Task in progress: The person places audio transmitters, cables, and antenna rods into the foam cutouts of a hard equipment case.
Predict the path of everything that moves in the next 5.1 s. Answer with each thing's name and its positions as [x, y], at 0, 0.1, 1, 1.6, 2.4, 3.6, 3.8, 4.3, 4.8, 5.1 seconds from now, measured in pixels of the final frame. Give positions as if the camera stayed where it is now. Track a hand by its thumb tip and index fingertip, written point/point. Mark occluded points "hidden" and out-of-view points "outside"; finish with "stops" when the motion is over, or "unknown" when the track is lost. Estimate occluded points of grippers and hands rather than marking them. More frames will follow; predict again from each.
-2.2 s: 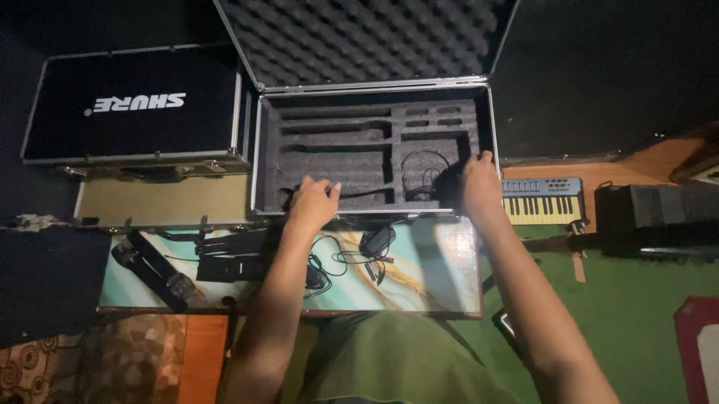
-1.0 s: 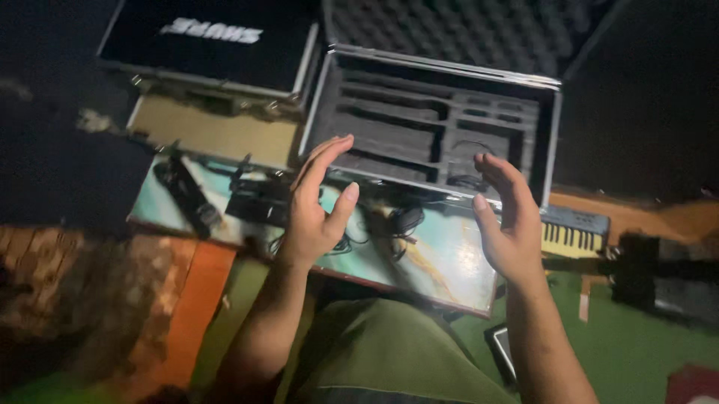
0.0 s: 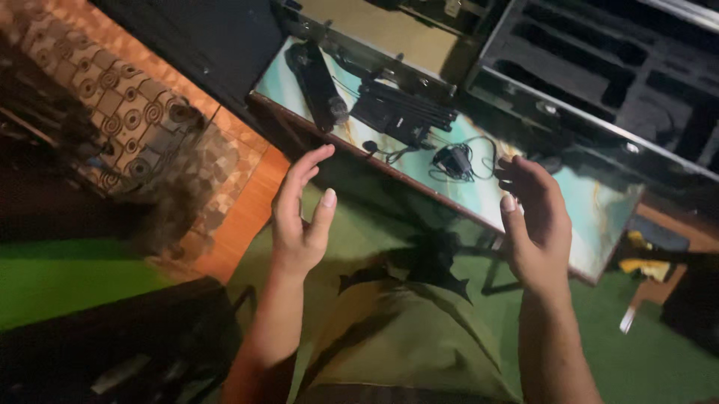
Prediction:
red and black AA battery: [516, 201] [516, 201] [516, 201] [516, 201] [516, 201] [582, 180] [662, 163] [649, 132] [689, 107] outside
red and black AA battery: [535, 197] [535, 197] [535, 197] [535, 197] [535, 197] [619, 213] [696, 217] [713, 205] outside outside
left hand: [331, 192]/[323, 150] [338, 201]/[329, 159] [531, 249]/[536, 216] [559, 243]/[564, 217] [550, 189]/[562, 176] [582, 186]/[585, 175] [652, 171]/[669, 155] [643, 137]/[658, 121] [678, 107]/[702, 91] [716, 80]/outside
right hand: [506, 199]/[522, 162] [510, 217]/[524, 181] [646, 303]/[675, 275] [653, 293]/[666, 269] [603, 221]/[609, 209] [622, 223]/[627, 216] [695, 234]/[705, 223] [711, 225]/outside outside outside

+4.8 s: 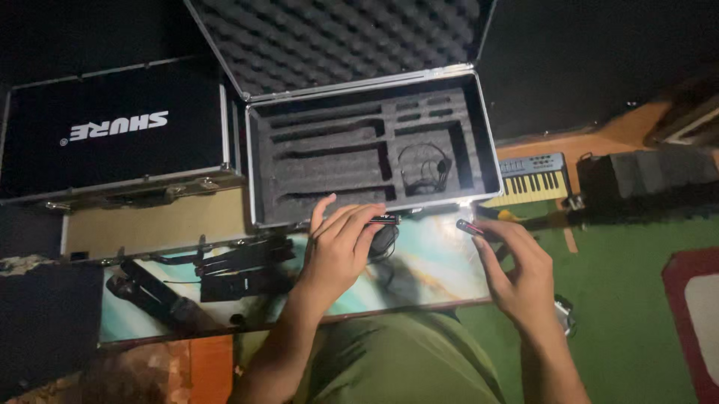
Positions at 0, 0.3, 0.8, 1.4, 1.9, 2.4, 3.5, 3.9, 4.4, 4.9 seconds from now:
red and black AA battery: [383, 220] [401, 160] [405, 110] [412, 105] [414, 108] [414, 114] hidden hidden hidden hidden
red and black AA battery: [470, 228] [487, 167] [471, 112] [439, 113] [440, 114] [443, 120] hidden hidden hidden hidden
left hand: [375, 225]/[378, 210] [397, 168]/[396, 156] [404, 120]/[401, 110] [407, 115]/[407, 105] [411, 117]/[410, 109] [410, 122]/[405, 121] [422, 132]/[417, 126] [426, 135]/[416, 130] [436, 120]/[421, 106] [433, 125]/[419, 113]
right hand: [478, 242]/[481, 223] [497, 180]/[496, 161] [482, 121]/[481, 106] [470, 133]/[455, 106] [457, 120]/[453, 109] [459, 133]/[461, 118] [451, 139]/[444, 118] [450, 140]/[439, 120] [443, 137]/[442, 104] [438, 135]/[438, 110]

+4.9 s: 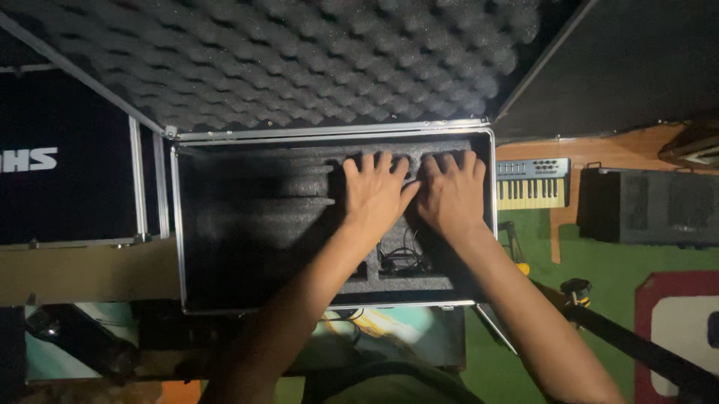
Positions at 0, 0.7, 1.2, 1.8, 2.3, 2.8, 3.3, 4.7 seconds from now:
left hand: [418, 185]/[403, 162] [392, 176]/[394, 163] [359, 346]/[350, 301] outside outside outside outside [351, 309]/[341, 283]
right hand: [424, 192]/[429, 159] [432, 198]/[436, 156] [476, 313]/[496, 271] outside outside outside outside [354, 296]/[376, 272]

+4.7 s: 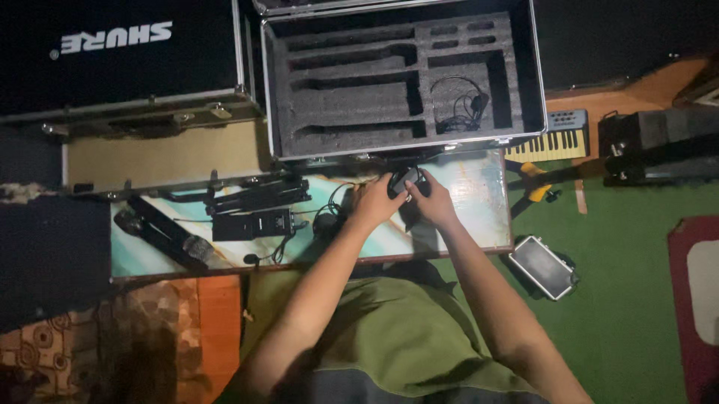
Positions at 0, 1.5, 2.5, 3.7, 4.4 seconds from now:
black power adapter with wrapped cable: [404, 183] [478, 258] [422, 237] [469, 290] [431, 245]
left hand: [406, 195]/[393, 179] [467, 283]/[467, 232] [421, 247]/[405, 214] [456, 300]/[448, 272] [430, 264]/[403, 251]
right hand: [408, 185]/[422, 171] [510, 248]/[477, 227] [462, 320]/[461, 305] [506, 276]/[502, 266] [447, 287]/[438, 280]

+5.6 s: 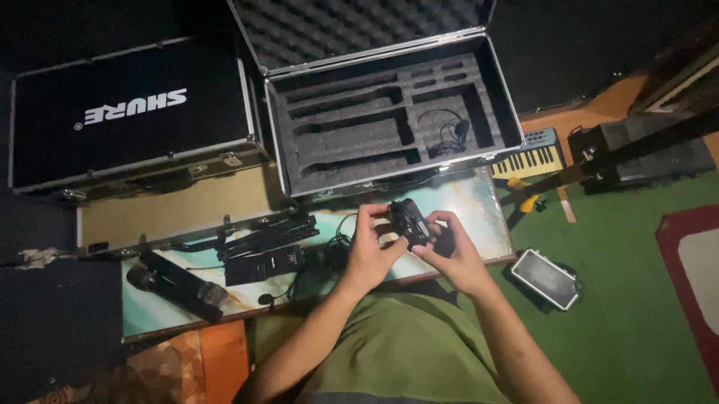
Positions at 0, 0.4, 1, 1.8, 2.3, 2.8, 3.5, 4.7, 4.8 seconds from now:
black power adapter with wrapped cable: [410, 223] [431, 211] [451, 122] [428, 104] [430, 101] [428, 106] [427, 109] [433, 107] [433, 107]
left hand: [407, 240]/[388, 209] [409, 210]/[407, 201] [440, 128]/[436, 107] [426, 108]/[422, 87] [424, 106]/[420, 89] [426, 109]/[416, 99] [436, 119]/[414, 92] [402, 206]/[397, 169] [393, 228]/[389, 191]
right hand: [414, 250]/[426, 219] [441, 238]/[445, 196] [476, 133]/[469, 95] [459, 104]/[439, 84] [451, 97]/[445, 80] [451, 108]/[447, 82] [441, 118]/[446, 89] [531, 177]/[526, 151] [528, 204]/[521, 178]

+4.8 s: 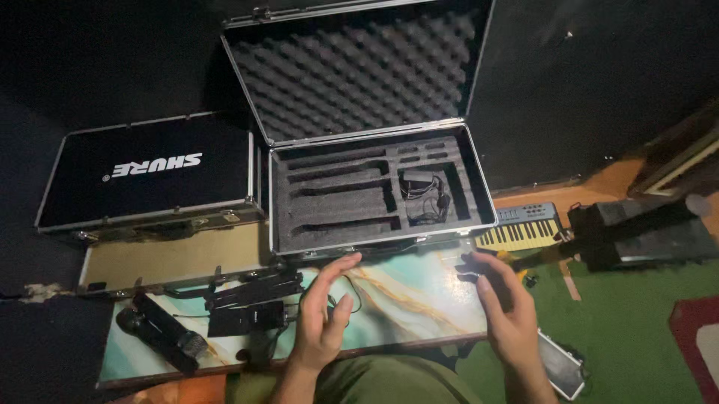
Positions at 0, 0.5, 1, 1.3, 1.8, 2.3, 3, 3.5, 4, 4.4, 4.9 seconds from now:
black power adapter with looped cable: hidden [330, 317] [330, 317] [330, 317] [330, 317] [326, 316] [338, 300] [370, 304] [388, 320] [406, 339] [437, 347]
left hand: [350, 297]/[352, 261] [341, 336]/[346, 295] [337, 392]/[340, 358] outside/[332, 403] outside/[277, 389] [294, 335]/[290, 323] [305, 320]/[302, 308] [312, 342]/[309, 316] [372, 369]/[375, 331] [405, 389]/[395, 346] [423, 370]/[428, 356]
right hand: [479, 283]/[476, 257] [472, 335]/[469, 305] [500, 380]/[490, 346] outside/[489, 370] [414, 397]/[405, 368] [322, 343]/[322, 326] [321, 320]/[330, 302] [362, 331]/[358, 316] [386, 370]/[379, 347] [443, 358]/[431, 335] outside/[446, 356]

